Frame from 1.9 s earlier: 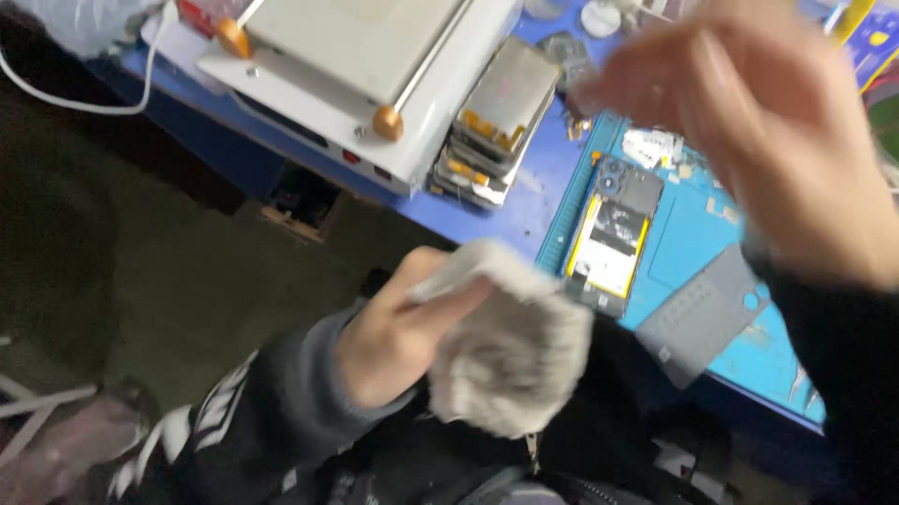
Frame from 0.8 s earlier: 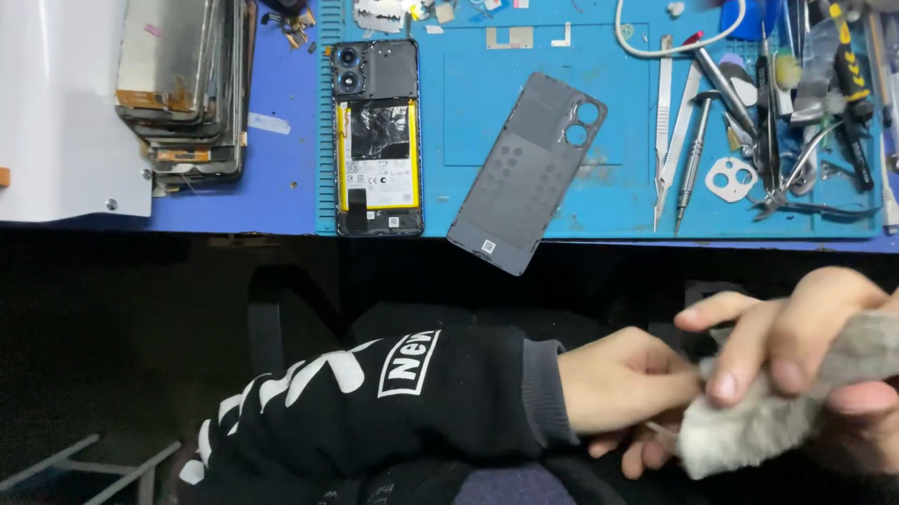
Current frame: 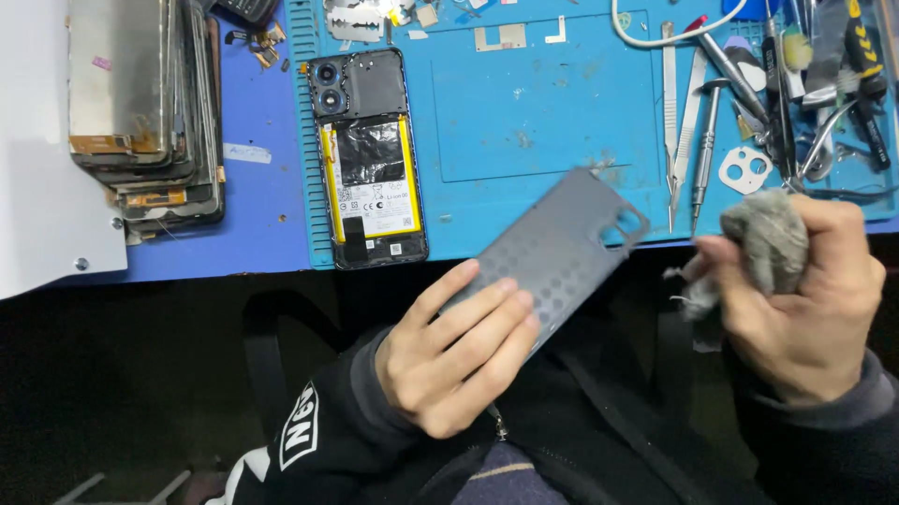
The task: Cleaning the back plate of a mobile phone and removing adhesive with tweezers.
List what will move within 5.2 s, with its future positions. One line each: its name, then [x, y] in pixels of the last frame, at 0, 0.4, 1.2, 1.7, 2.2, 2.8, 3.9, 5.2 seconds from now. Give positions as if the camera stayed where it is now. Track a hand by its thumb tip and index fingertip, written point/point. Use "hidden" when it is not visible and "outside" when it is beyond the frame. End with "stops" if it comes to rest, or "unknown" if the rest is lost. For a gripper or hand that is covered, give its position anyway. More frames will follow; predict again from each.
dirty grey-white cleaning cloth: [759, 245] [695, 183] [684, 107] [762, 128] [697, 217] [665, 193] [652, 177] [659, 167]
dark grey phone back plate: [545, 267] [549, 250] [547, 226] [558, 239] [543, 224] [534, 224] stops
left hand: [511, 330]/[525, 300] [523, 298]/[540, 283] [579, 254]/[589, 226] [580, 261]/[598, 226] [559, 254]/[579, 218] [576, 264]/[594, 222] [573, 261]/[584, 222] [572, 250]/[579, 210]
right hand: [694, 240]/[753, 212] [671, 191]/[681, 155] [658, 120]/[700, 87] [709, 153]/[756, 116] [709, 247]/[675, 217] [722, 231]/[642, 192] [708, 209]/[643, 175] [705, 200]/[639, 168]

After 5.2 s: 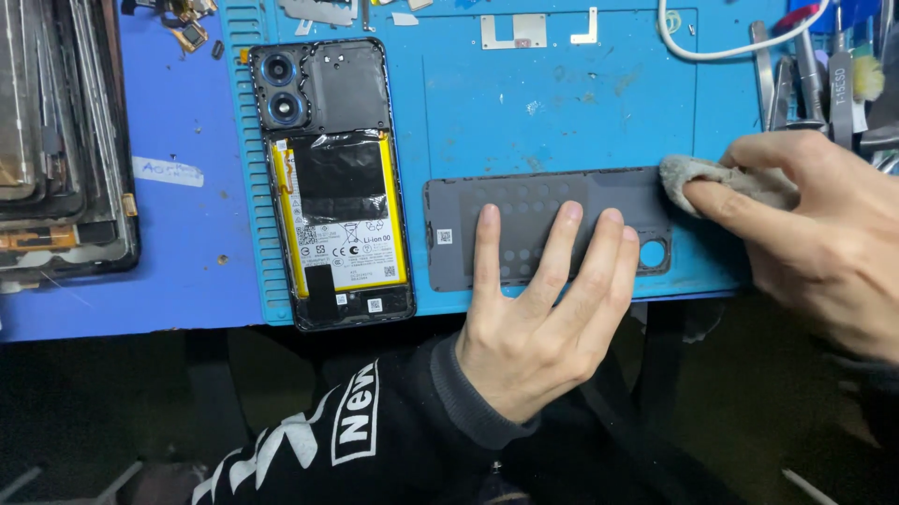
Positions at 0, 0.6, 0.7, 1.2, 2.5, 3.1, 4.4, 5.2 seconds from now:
dirty grey-white cleaning cloth: [709, 178] [676, 182] [641, 177] [641, 170] [589, 174] [804, 128] outside [798, 267]
dark grey phone back plate: [548, 227] [548, 229] [546, 227] [555, 223] [550, 225] [548, 218] [738, 159] [656, 161]
left hand: [602, 286]/[616, 238] [586, 281]/[596, 237] [586, 278]/[598, 236] [591, 287]/[600, 241] [598, 295]/[608, 251] [600, 286]/[574, 194] [845, 287]/[793, 103] [716, 198]/[706, 134]
right hand: [758, 222]/[687, 180] [742, 222]/[659, 185] [720, 220]/[632, 187] [707, 209]/[626, 171] [683, 231]/[598, 175] [821, 191]/[784, 136] [807, 193]/[884, 141] [760, 240]/[799, 209]

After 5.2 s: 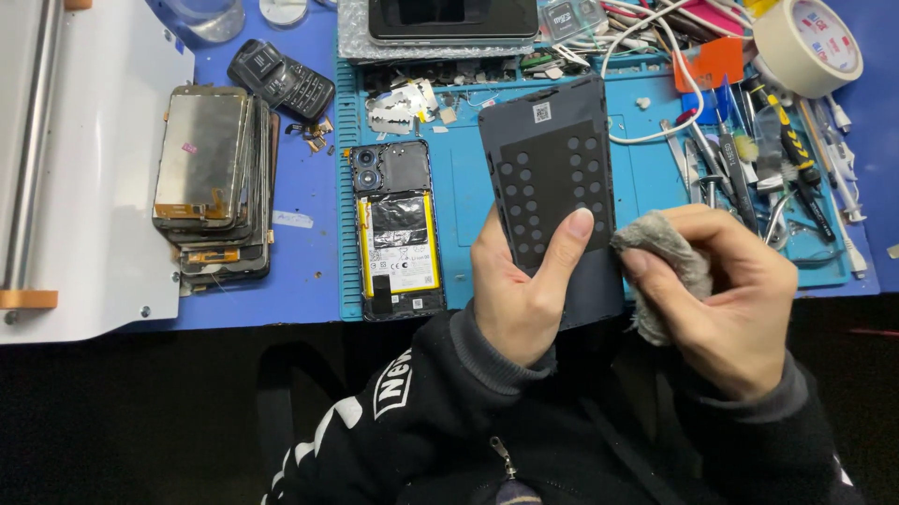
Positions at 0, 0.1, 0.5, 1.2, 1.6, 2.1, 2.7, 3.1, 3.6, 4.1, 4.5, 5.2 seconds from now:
dirty grey-white cleaning cloth: [663, 264] [667, 257] [658, 259] [673, 279] [678, 265] [683, 230] [728, 216] [645, 293] [647, 287] [655, 271] [644, 283] [658, 215]
dark grey phone back plate: [555, 208] [554, 213] [550, 216] [565, 247] [583, 281] [592, 303] [588, 304] [549, 269] [547, 268] [552, 272] [547, 268] [574, 291]
left hand: [581, 217]/[577, 196] [582, 220]/[581, 197] [580, 224]/[570, 199] [575, 211]/[586, 202] [604, 240]/[607, 223] [609, 255]/[616, 236] [617, 269]/[620, 250] [560, 220]/[570, 218] [565, 226]/[571, 225] [576, 239]/[578, 222] [559, 225]/[564, 224] [591, 248]/[598, 227]
right hand: [638, 252]/[650, 233] [628, 257]/[644, 233] [624, 252]/[640, 243] [636, 272]/[649, 259] [640, 244]/[647, 243] [640, 213]/[649, 208] [707, 181]/[709, 180] [621, 270]/[626, 247] [614, 274]/[621, 254] [624, 248]/[638, 242] [615, 270]/[622, 263] [616, 211]/[621, 208]

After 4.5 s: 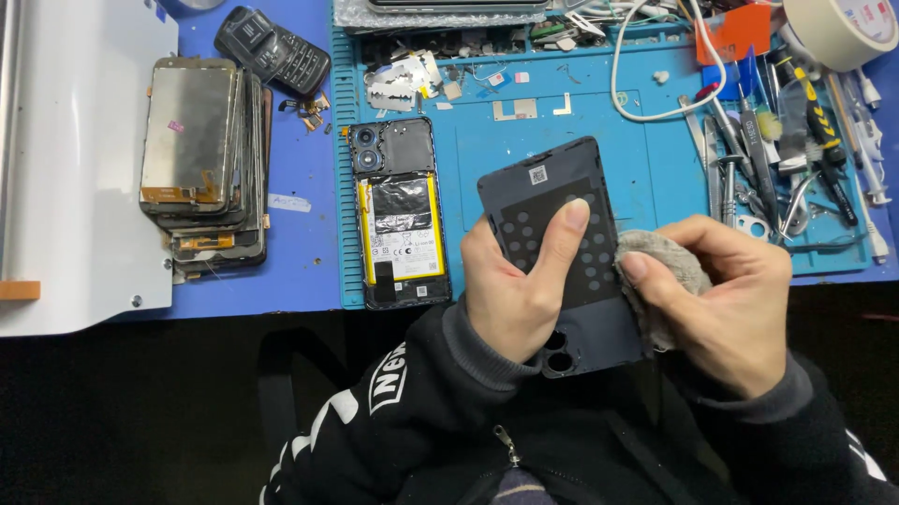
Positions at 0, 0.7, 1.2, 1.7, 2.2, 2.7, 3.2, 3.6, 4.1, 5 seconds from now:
dirty grey-white cleaning cloth: [663, 274] [683, 202] [671, 215] [659, 311] [666, 295] [667, 265] [649, 246] [654, 259] [651, 231] [671, 196]
dark grey phone back plate: [562, 257] [591, 282] [582, 268] [494, 211] [515, 220] [519, 218] [538, 255] [531, 242] [553, 267] [572, 294]
left hand: [578, 211]/[582, 210] [612, 236]/[619, 214] [597, 216]/[604, 210] [483, 150]/[489, 153] [521, 167]/[524, 162] [537, 177]/[539, 171] [554, 208]/[557, 198] [552, 201]/[556, 193] [559, 212]/[564, 205] [592, 242]/[600, 224]
right hand: [633, 259]/[640, 253] [638, 196]/[643, 193] [634, 208]/[636, 200] [621, 328]/[621, 313] [630, 285]/[631, 267] [622, 256]/[630, 249] [612, 241]/[616, 233] [613, 252]/[619, 245] [612, 229]/[618, 222] [626, 195]/[632, 190]

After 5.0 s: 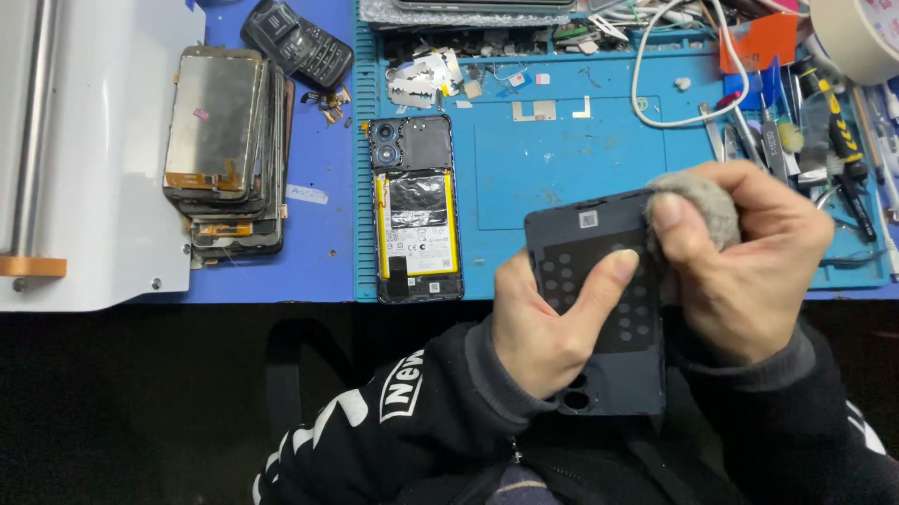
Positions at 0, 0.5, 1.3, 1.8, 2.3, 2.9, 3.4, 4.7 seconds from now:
dirty grey-white cleaning cloth: [702, 213] [747, 244] [667, 296] [647, 290] [646, 295] [640, 291] [599, 284] [639, 288]
dark grey phone back plate: [597, 304] [600, 325] [572, 375] [573, 381] [574, 380] [574, 381] [579, 389] [580, 378]
left hand: [621, 255]/[630, 237] [613, 277]/[631, 278] [594, 329]/[618, 328] [601, 336]/[608, 326] [605, 341]/[608, 324] [607, 341]/[616, 328] [611, 344]/[618, 335] [606, 337]/[616, 331]
right hand: [656, 209]/[662, 204] [751, 185]/[729, 184] [639, 314]/[631, 291] [612, 304]/[605, 278] [620, 309]/[615, 287] [611, 307]/[608, 286] [584, 305]/[581, 284] [617, 311]/[613, 292]

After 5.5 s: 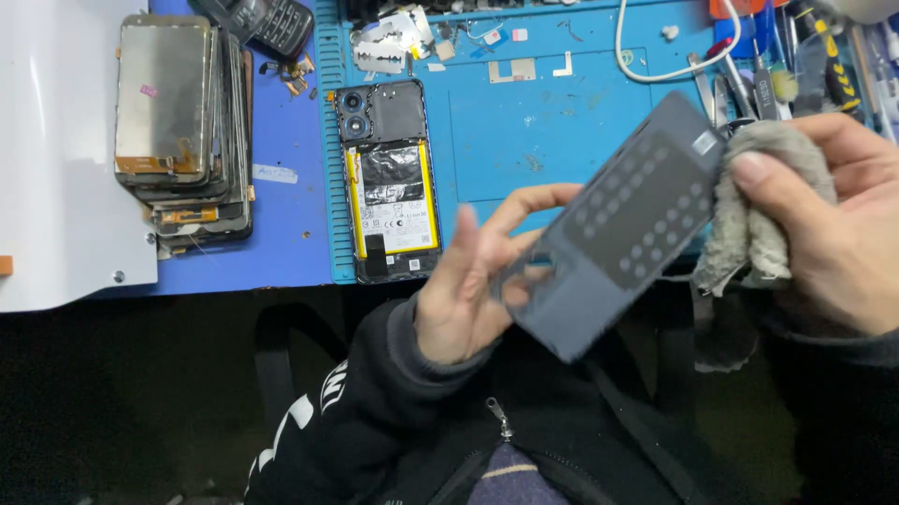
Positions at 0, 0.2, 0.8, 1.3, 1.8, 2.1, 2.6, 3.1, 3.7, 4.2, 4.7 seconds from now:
dirty grey-white cleaning cloth: [759, 208] [734, 226] [741, 284] [726, 278] [705, 273] [712, 270] [700, 181] [679, 242] [664, 232] [657, 224] [706, 138]
dark grey phone back plate: [612, 227] [616, 148] [576, 152] [565, 147] [563, 147] [574, 167] [598, 212] [551, 181] [563, 208] [555, 209] [612, 252]
left hand: [502, 233]/[577, 197] [599, 304]/[616, 216] [615, 169]/[618, 163] [612, 167]/[612, 165] [614, 171]/[617, 178] [597, 150]/[607, 149] [619, 190]/[635, 182] [594, 167]/[610, 177] [590, 187]/[606, 193] [589, 188]/[601, 185] [633, 222]/[643, 207]
right hand: [742, 167]/[748, 149] [757, 177]/[762, 180] [763, 239]/[757, 234] [709, 240]/[713, 231] [674, 253]/[680, 233] [675, 251]/[678, 238] [669, 170]/[669, 161] [646, 214]/[649, 203] [641, 196]/[640, 191] [624, 201]/[624, 199] [655, 140]/[656, 137]

